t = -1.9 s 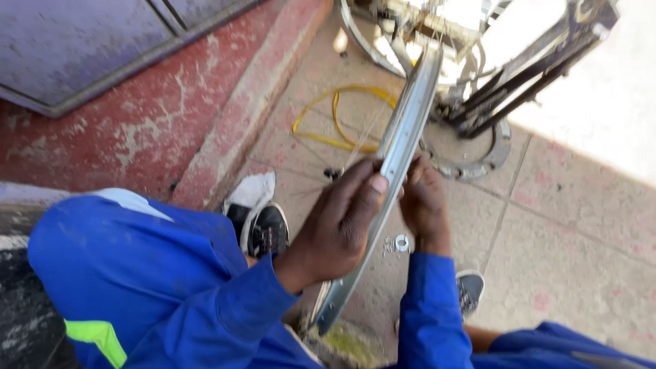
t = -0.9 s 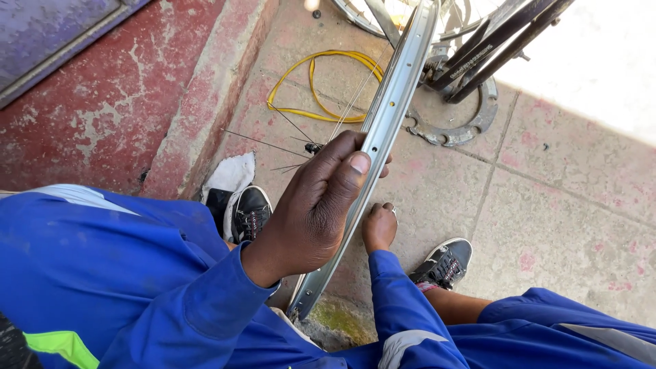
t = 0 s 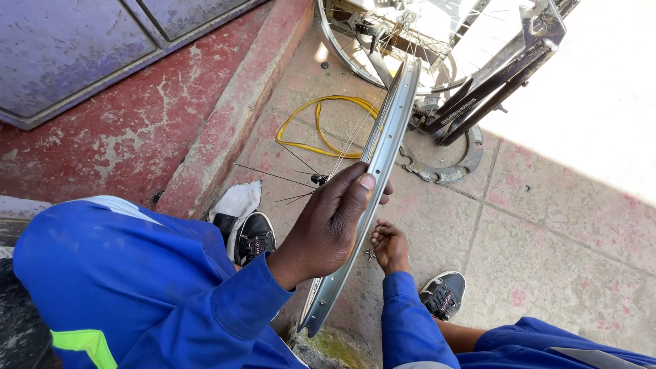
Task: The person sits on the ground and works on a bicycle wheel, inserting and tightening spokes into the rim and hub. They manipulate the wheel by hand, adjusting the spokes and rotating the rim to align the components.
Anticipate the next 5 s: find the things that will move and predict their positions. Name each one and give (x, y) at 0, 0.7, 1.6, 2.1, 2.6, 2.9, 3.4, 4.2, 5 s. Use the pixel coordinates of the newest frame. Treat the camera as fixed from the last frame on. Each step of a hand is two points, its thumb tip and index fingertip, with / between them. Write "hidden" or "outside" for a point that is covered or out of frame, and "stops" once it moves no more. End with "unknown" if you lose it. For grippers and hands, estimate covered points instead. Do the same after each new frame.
silver bicycle wheel with hub and spokes: (359, 190) (351, 211) (358, 215) (361, 220) stops
left hand: (365, 182)/(388, 188) (368, 177)/(404, 203) (372, 188)/(404, 202) (380, 192)/(403, 229) (379, 189)/(404, 222) (377, 186)/(401, 224) (378, 186)/(401, 221) (382, 193)/(401, 228) (386, 196)/(406, 233)
right hand: (384, 231)/(380, 220) (478, 109)/(453, 99) (417, 218)/(405, 210) (397, 232)/(396, 234) (396, 230)/(393, 224) (393, 229)/(389, 223) (395, 229)/(399, 223) (399, 232)/(404, 225) (402, 237)/(408, 240)

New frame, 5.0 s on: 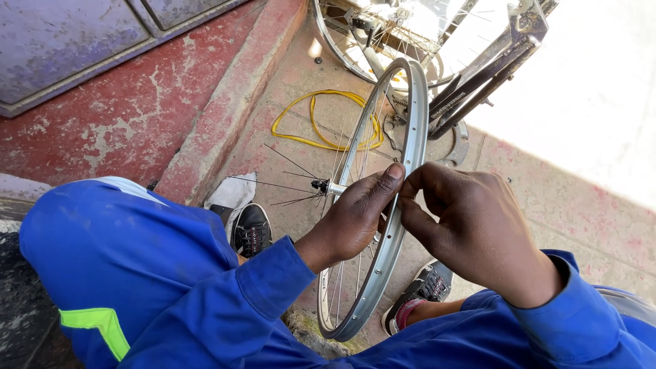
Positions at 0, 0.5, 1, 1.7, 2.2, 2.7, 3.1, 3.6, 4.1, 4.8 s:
silver bicycle wheel with hub and spokes: (371, 195) (374, 192) (382, 192) (387, 191) (384, 190) (380, 212) (379, 213) (378, 210) (373, 209) (370, 203)
left hand: (392, 169)/(408, 206) (388, 175)/(405, 208) (414, 193)/(414, 189) (422, 187)/(426, 182) (417, 181)/(423, 177) (417, 177)/(426, 176) (412, 176)/(423, 173) (415, 178)/(426, 172) (413, 175)/(421, 167) (414, 176)/(427, 169)
right hand: (407, 207)/(413, 210) (412, 194)/(418, 187) (424, 197)/(430, 190) (428, 186)/(434, 185) (425, 180)/(434, 174) (431, 175)/(435, 165) (432, 176)/(434, 162) (438, 171)/(437, 160) (431, 167)/(434, 158) (438, 161)/(442, 157)

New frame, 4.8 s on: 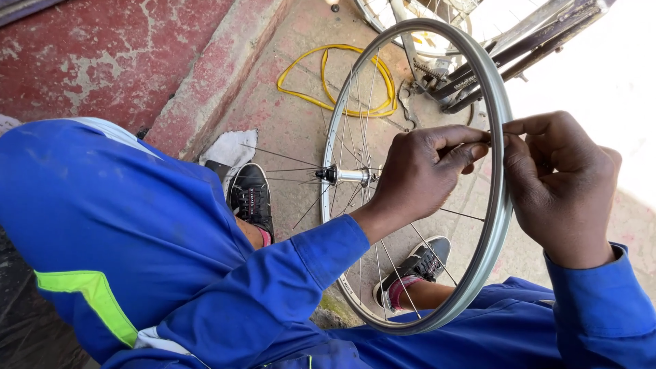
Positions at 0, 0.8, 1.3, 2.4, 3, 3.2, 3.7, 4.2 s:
silver bicycle wheel with hub and spokes: (413, 176) (440, 168) (440, 168) (430, 172) (439, 199) stops
left hand: (474, 151)/(488, 145) (509, 156)/(523, 144) (511, 158)/(522, 148) (509, 160)/(515, 149) (496, 195)/(494, 182) (485, 196)/(483, 184) (478, 176)/(487, 190) (469, 176)/(480, 170)
right hand: (503, 137)/(509, 133) (556, 142)/(565, 134) (557, 145)/(564, 137) (526, 151)/(537, 150) (512, 185)/(523, 167) (496, 182)/(509, 174) (501, 174)/(509, 161) (505, 150)/(484, 176)

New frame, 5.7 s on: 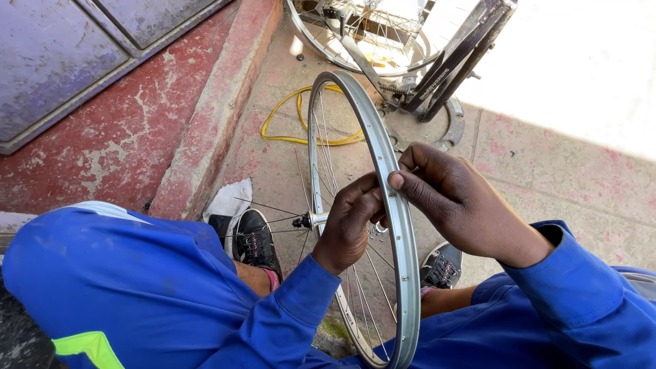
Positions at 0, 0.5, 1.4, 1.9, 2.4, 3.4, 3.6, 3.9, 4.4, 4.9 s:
silver bicycle wheel with hub and spokes: (364, 220) (364, 220) (366, 219) (363, 218) (366, 216) (364, 192) (364, 192) (362, 173) (355, 168) (356, 170)
left hand: (379, 192)/(399, 187) (377, 198)/(400, 190) (385, 194)/(396, 186) (383, 193)/(391, 181) (384, 188)/(392, 187) (375, 148)/(383, 152) (371, 140)/(386, 138) (372, 141)/(383, 146) (363, 155)/(375, 159) (373, 163)/(380, 160)
right hand: (393, 176)/(399, 195) (393, 179)/(397, 196) (397, 174)/(404, 194) (395, 172)/(389, 206) (397, 185)/(405, 213) (386, 193)/(403, 223) (382, 201)/(404, 231) (382, 220)/(404, 244) (444, 181)/(413, 180) (401, 196)/(418, 195)

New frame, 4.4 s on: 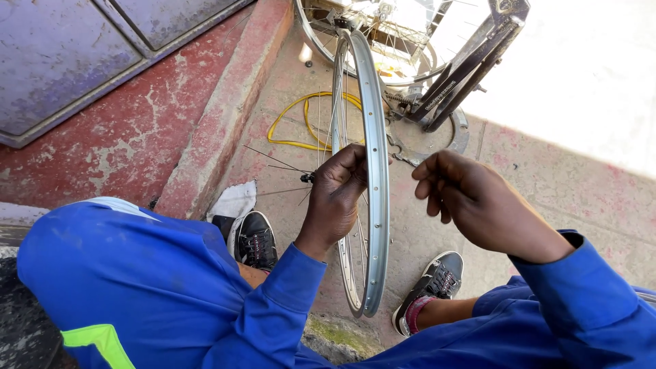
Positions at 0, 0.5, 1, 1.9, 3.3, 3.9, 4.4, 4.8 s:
silver bicycle wheel with hub and spokes: (360, 174) (361, 177) (366, 179) (371, 184) (369, 178) (367, 178) (367, 166) (366, 161)
left hand: (368, 162)/(380, 166) (378, 170)/(385, 167) (386, 179)/(394, 178) (405, 191)/(416, 188) (393, 172)/(406, 162) (402, 180)/(411, 175) (410, 185)/(418, 176) (407, 184)/(414, 175)
right hand: (447, 189)/(416, 187) (405, 203)/(422, 202) (428, 154)/(412, 144) (419, 182)/(419, 182) (422, 167)/(423, 160) (410, 202)/(431, 176) (424, 212)/(437, 185) (430, 206)/(445, 182)

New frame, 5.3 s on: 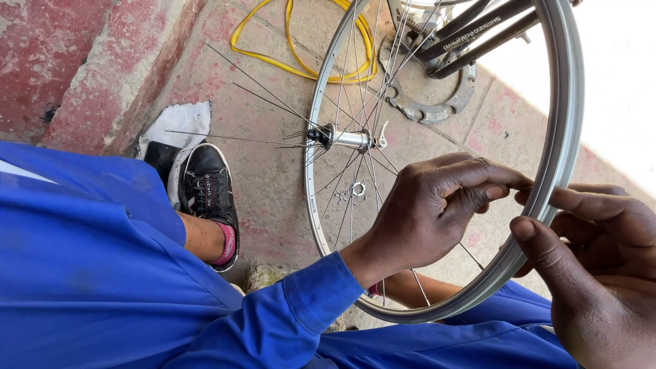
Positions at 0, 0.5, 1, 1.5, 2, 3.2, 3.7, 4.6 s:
silver bicycle wheel with hub and spokes: (436, 141) (432, 142) (439, 151) (452, 159) (447, 160) (459, 166) (441, 166) (466, 183)
small metal spoke nipple: hidden hidden hidden (507, 189) (501, 189) (530, 186) (542, 203) hidden
left hand: (501, 196)/(520, 186) (510, 201)/(514, 189) (499, 179)/(515, 192) (493, 182)/(523, 178) (480, 183)/(506, 175) (488, 165)/(488, 172) (359, 79)/(363, 80) (402, 200)/(405, 208)
right hand: (524, 233)/(555, 201) (518, 236)/(549, 205) (497, 241)/(578, 182) (496, 247)/(555, 192) (494, 250)/(544, 193) (509, 238)/(549, 189) (520, 235)/(519, 191) (510, 218)/(513, 171)

